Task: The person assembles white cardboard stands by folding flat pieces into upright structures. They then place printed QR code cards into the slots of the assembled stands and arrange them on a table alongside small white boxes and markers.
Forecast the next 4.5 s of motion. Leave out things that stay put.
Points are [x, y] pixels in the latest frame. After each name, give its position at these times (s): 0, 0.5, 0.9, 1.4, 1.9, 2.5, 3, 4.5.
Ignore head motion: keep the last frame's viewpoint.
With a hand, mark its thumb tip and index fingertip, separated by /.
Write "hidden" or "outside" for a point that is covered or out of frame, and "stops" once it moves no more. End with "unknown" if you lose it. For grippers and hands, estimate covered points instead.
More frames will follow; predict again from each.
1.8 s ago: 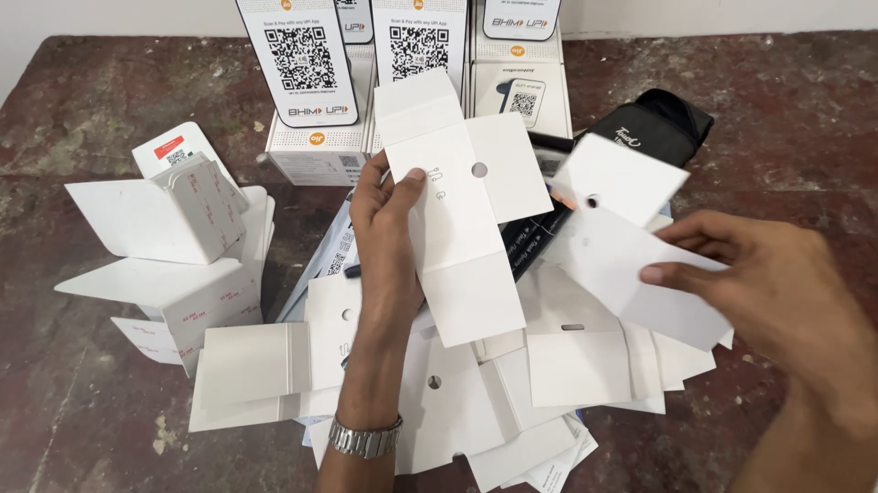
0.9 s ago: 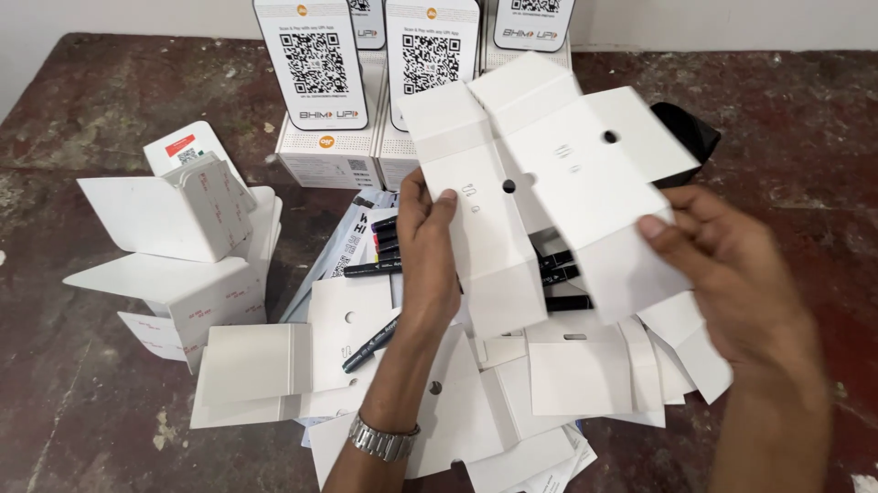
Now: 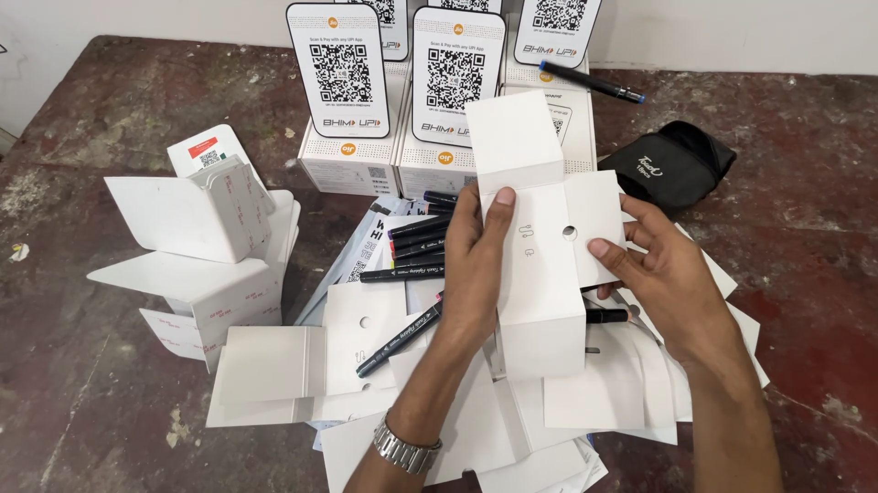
stack of T-shaped white cardboard inserts: [532, 236] [523, 248] [521, 251] [511, 254] [507, 252] [519, 252] [533, 263] [508, 255]
T-shaped white cardboard insert: [658, 252] [658, 252] [658, 252] [661, 288] [679, 299] [581, 252] hidden hidden
left hand: [506, 193]/[510, 182] [493, 194]/[497, 182] [500, 197]/[498, 181] [494, 203]/[479, 179] [487, 202]/[483, 185] [493, 198]/[498, 196] [520, 207]/[514, 188] [502, 196]/[511, 186]
right hand: [592, 244]/[608, 203] [584, 253]/[596, 206] [583, 249]/[589, 210] [655, 267]/[716, 227] [708, 273]/[755, 254] [664, 244]/[659, 216] [582, 252]/[586, 225] [681, 305]/[706, 269]

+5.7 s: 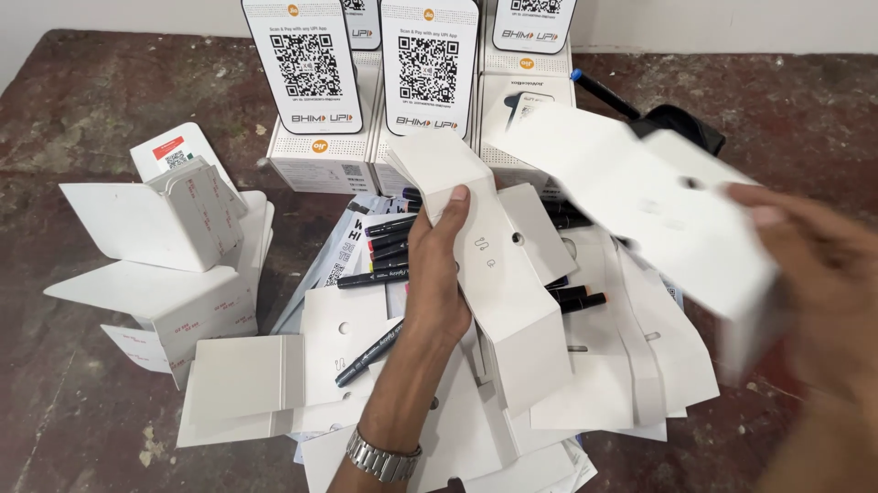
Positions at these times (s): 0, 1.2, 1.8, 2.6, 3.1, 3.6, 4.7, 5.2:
stack of T-shaped white cardboard inserts: [486, 257] [494, 259] [481, 267] [476, 273] [489, 280] [488, 288] [699, 257] [832, 261]
left hand: [460, 189]/[465, 182] [475, 192]/[502, 184] [446, 179]/[495, 172] [455, 189]/[496, 183] [475, 199]/[524, 195] [472, 196]/[527, 189] [618, 253]/[606, 209] [800, 317]/[751, 269]
right hand: [754, 223]/[745, 196] [571, 245]/[563, 227] [578, 297]/[576, 210] [545, 323]/[571, 209] [554, 353]/[553, 217] [553, 354]/[557, 212] [808, 284]/[805, 225] outside/[874, 247]

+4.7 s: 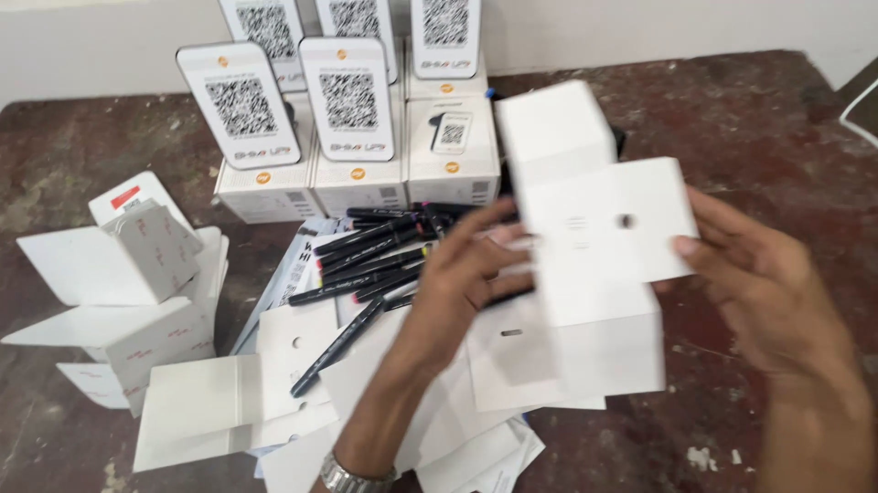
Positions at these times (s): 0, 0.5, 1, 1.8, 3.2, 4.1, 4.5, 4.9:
stack of T-shaped white cardboard inserts: [587, 233] [715, 228] [711, 222] [706, 214] [664, 222] stops
stack of slotted white cardboard inserts: hidden [525, 296] [525, 296] [525, 296] [528, 298] [411, 266] [419, 258] [413, 262]
left hand: [504, 233]/[508, 202] [695, 279]/[660, 246] [705, 272]/[685, 236] [707, 273]/[670, 225] [441, 305]/[491, 247] [403, 209]/[415, 194] [389, 200]/[414, 200] [405, 213]/[407, 194]
right hand: [680, 244]/[676, 197] [776, 233]/[767, 215] [767, 234]/[777, 198] [791, 213]/[796, 179] [539, 261]/[555, 241] [452, 215]/[458, 201] [474, 209]/[480, 192] [463, 216]/[472, 190]

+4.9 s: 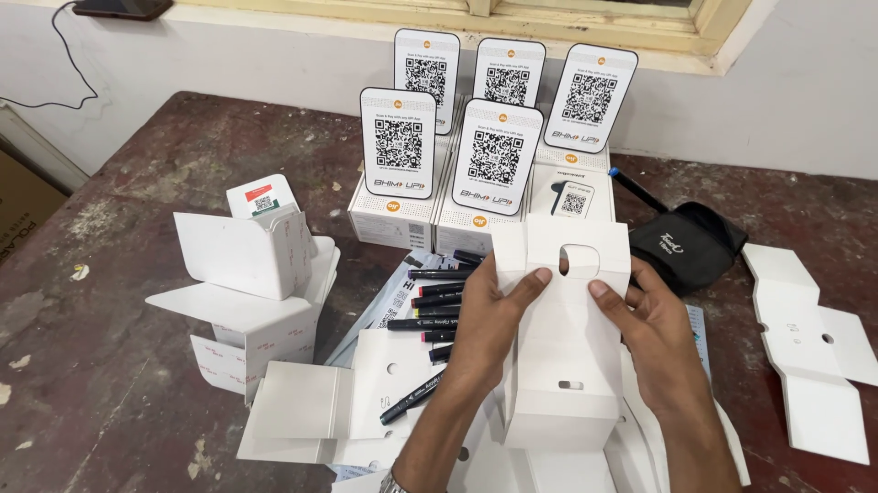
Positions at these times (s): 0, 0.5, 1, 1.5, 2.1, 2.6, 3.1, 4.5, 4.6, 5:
stack of slotted white cardboard inserts: [567, 329] [572, 327] [555, 342] [549, 330] [525, 300] [532, 312] [537, 320] [560, 326] [556, 331] [528, 311]
slotted white cardboard insert: hidden hidden [669, 400] [669, 400] [669, 400] [661, 392] [699, 379] hidden hidden hidden
left hand: [545, 272]/[541, 252] [511, 252]/[510, 250] [523, 253]/[540, 265] [514, 250]/[528, 257] [494, 253]/[496, 244] [504, 260]/[511, 255] [512, 269]/[521, 263] [527, 265]/[536, 259] [509, 255]/[526, 258] [470, 249]/[487, 242]
right hand: [594, 286]/[599, 261] [611, 279]/[620, 251] [576, 285]/[589, 250] [569, 298]/[573, 260] [626, 309]/[618, 288] [629, 386]/[684, 334] [693, 348]/[722, 327] [580, 306]/[586, 263] [576, 310]/[581, 265] [545, 328]/[582, 265]

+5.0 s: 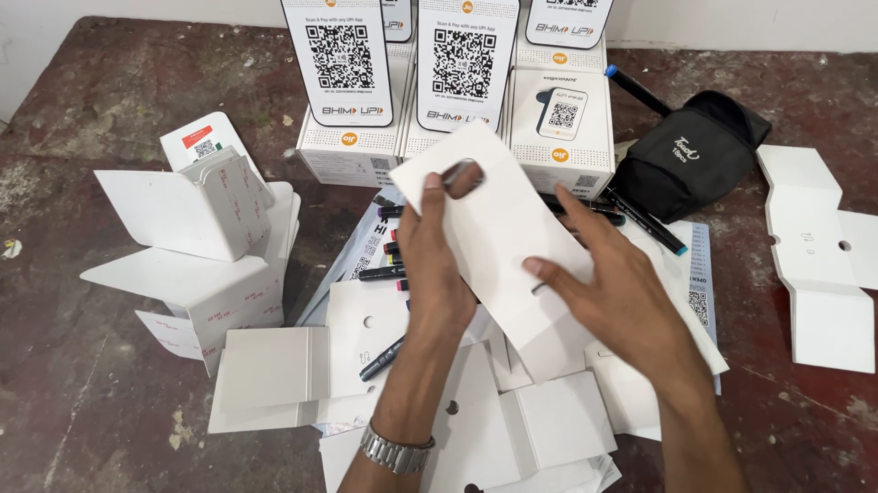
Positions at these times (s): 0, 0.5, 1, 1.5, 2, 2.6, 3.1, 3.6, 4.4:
stack of T-shaped white cardboard inserts: [814, 251] [814, 251] [814, 251] [814, 251] [848, 245] [839, 246] [827, 245] [807, 257] [796, 247]
stack of slotted white cardboard inserts: [503, 246] [486, 219] [480, 238] [690, 237] outside outside stops
black marker pouch: [690, 152] [690, 152] [690, 152] [690, 152] [690, 152] [690, 152] [690, 152] [691, 151] [715, 77]
left hand: [433, 181]/[456, 170] [424, 172]/[455, 154] [434, 178]/[461, 150] [654, 194]/[662, 175] [870, 352]/[819, 285] [791, 316]/[742, 269] [770, 307]/[753, 268] [752, 256]/[733, 202] [704, 120]/[733, 97]
right hand: [524, 263]/[565, 187] [495, 323]/[548, 213] [506, 343]/[536, 232] [691, 358]/[747, 257] outside outside [776, 333]/[868, 300] [761, 350]/[852, 315] [752, 326]/[820, 294]

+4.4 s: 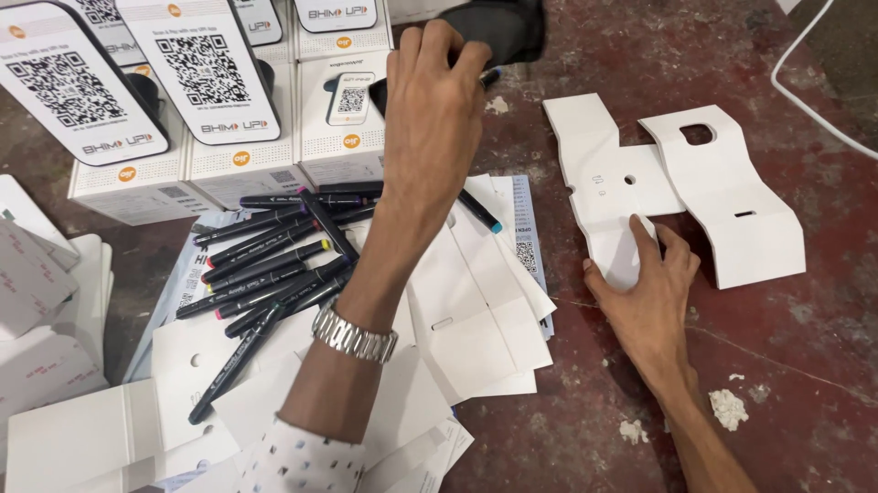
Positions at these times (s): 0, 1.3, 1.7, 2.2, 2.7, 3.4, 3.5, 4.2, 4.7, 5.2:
stack of slotted white cardboard inserts: [724, 188] [722, 186] [716, 184] [698, 158] stops
pair of slotted white cardboard inserts: [374, 311] [374, 311] [374, 311] [374, 311] [358, 325] [349, 296] [356, 277] [327, 246] [335, 241] [324, 255]
black marker pouch: [480, 41] [450, 141] stops
bunch of black markers: [281, 257] [281, 257] [281, 257] [281, 257] [262, 274] [202, 276] [190, 279] [89, 298] stops
left hand: [464, 88]/[475, 60] [598, 261]/[580, 208] [596, 254]/[586, 213] [546, 244]/[537, 199] [347, 305]/[352, 251] [290, 252]/[293, 220] [274, 246]/[276, 215] [285, 215]/[311, 208] [263, 206]/[260, 169] [277, 214]/[295, 185]
right hand: [585, 271]/[637, 226] [701, 269]/[785, 215] [697, 266]/[779, 213] [668, 254]/[672, 222] [377, 293]/[405, 250] [378, 263]/[389, 251] [397, 244]/[403, 227] [377, 208]/[387, 192] [412, 187]/[412, 173] [367, 214]/[368, 186]

